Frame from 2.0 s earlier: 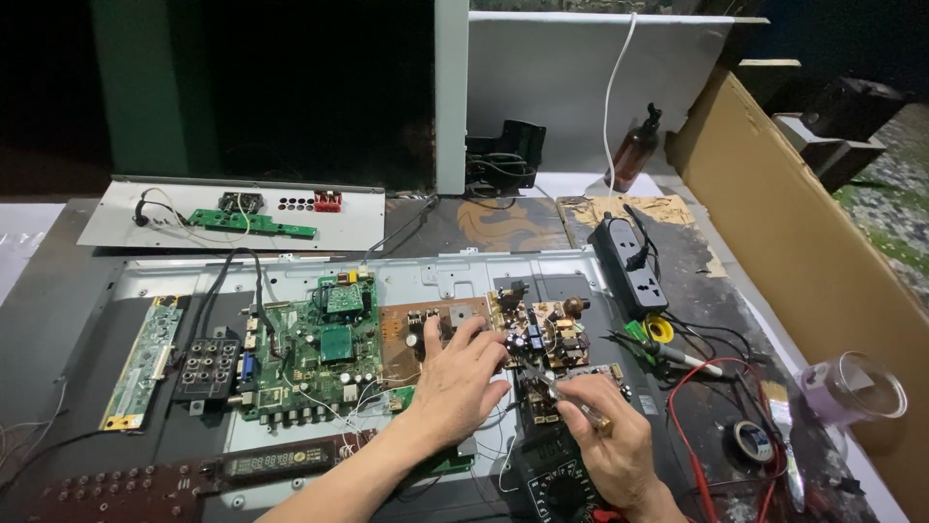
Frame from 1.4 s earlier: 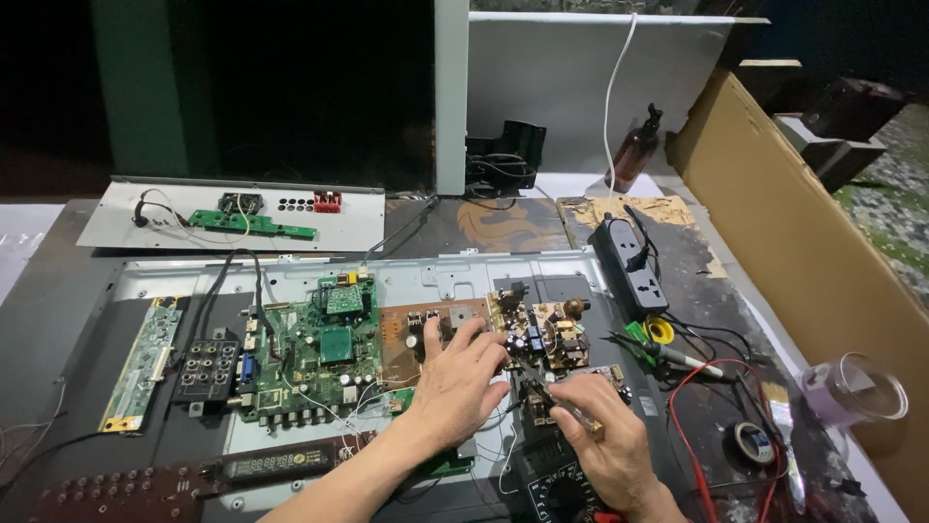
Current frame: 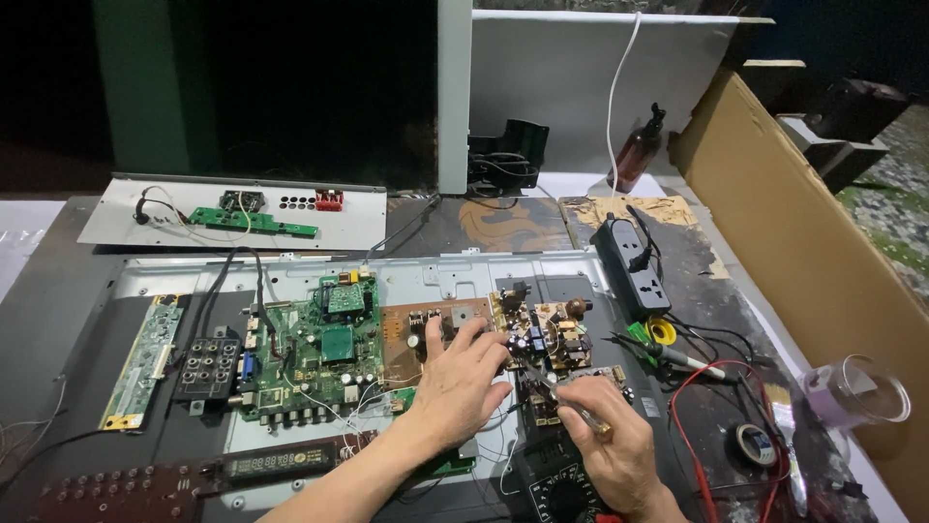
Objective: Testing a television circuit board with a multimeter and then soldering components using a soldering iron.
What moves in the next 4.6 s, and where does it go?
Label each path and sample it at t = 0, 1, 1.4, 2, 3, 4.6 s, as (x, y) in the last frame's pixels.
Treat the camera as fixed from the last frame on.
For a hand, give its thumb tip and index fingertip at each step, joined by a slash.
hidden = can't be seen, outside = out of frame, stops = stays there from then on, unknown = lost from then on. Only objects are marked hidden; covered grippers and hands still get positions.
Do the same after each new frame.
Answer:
small amber-handled screwdriver: (576, 407) (575, 404) (575, 405) (576, 405) (575, 405) (616, 400)
right hand: (565, 413)/(557, 392) (565, 411)/(557, 390) (564, 410)/(557, 391) (564, 410)/(557, 391) (564, 410)/(557, 389) (602, 396)/(588, 381)

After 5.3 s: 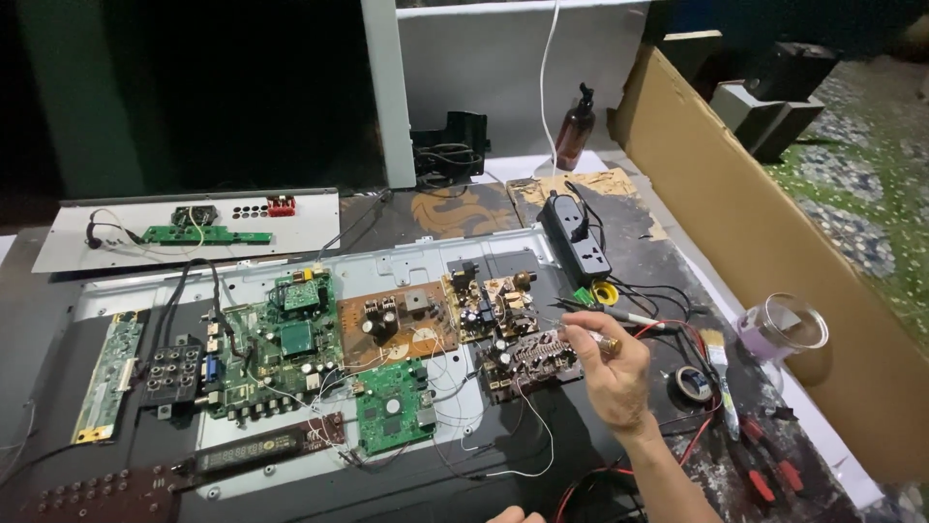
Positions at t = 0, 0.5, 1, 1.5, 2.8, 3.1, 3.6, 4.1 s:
small amber-handled screwdriver: (594, 337) (570, 347) (604, 331) (608, 323) (544, 336) (484, 376) stops
black digital multimeter with test leads: hidden hidden hidden (538, 383) (558, 392) stops
right hand: (572, 332)/(564, 321) (550, 346)/(538, 340) (586, 330)/(574, 320) (589, 316)/(580, 311) (530, 334)/(522, 321) (465, 376)/(464, 352) stops

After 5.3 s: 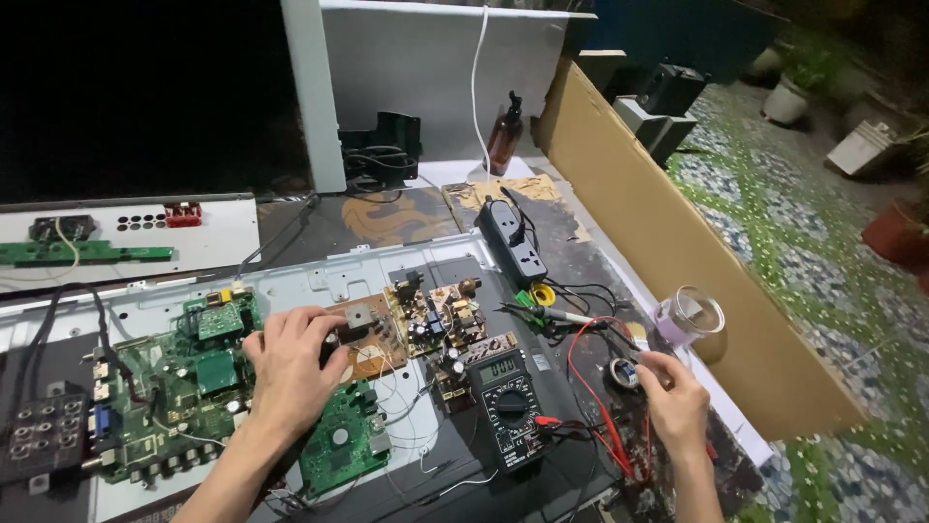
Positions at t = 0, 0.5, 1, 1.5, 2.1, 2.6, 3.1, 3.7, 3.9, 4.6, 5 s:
gray and white soldering iron: (563, 315) (560, 319) (574, 315) (585, 293) (501, 260) (523, 260) (521, 257) (483, 270) (475, 269) stops
left hand: (346, 349)/(344, 324) (347, 354)/(347, 329) (348, 355)/(344, 331) (351, 349)/(347, 324) (407, 339)/(394, 328) (423, 303)/(422, 296) (436, 305)/(429, 302) (397, 335)/(385, 336) (409, 352)/(382, 341) (405, 340)/(391, 332) (405, 341)/(389, 335)
right hand: (641, 369)/(641, 357) (568, 304)/(568, 327) (572, 305)/(577, 321) (598, 275)/(601, 291) (525, 238)/(504, 253) (519, 243)/(517, 261) (526, 233)/(518, 258) (484, 270)/(480, 269) (468, 273)/(468, 278) (459, 285)/(457, 286) (459, 282)/(459, 286)

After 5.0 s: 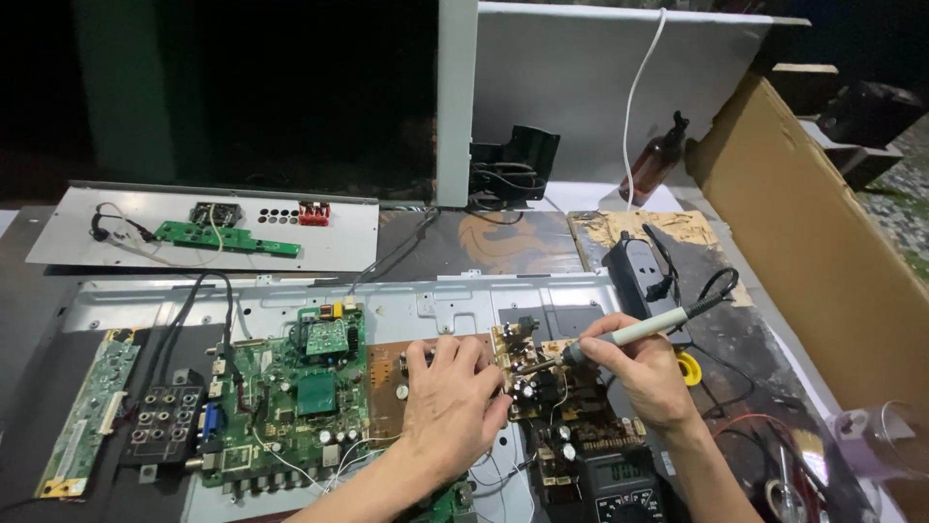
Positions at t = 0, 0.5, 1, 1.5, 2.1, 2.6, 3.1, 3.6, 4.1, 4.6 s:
left hand: (509, 399)/(493, 388) (509, 398)/(491, 389) (508, 399)/(487, 388) (510, 399)/(488, 387) (510, 400)/(491, 381) (512, 401)/(491, 382) (507, 400)/(487, 387) (496, 406)/(479, 373) stops

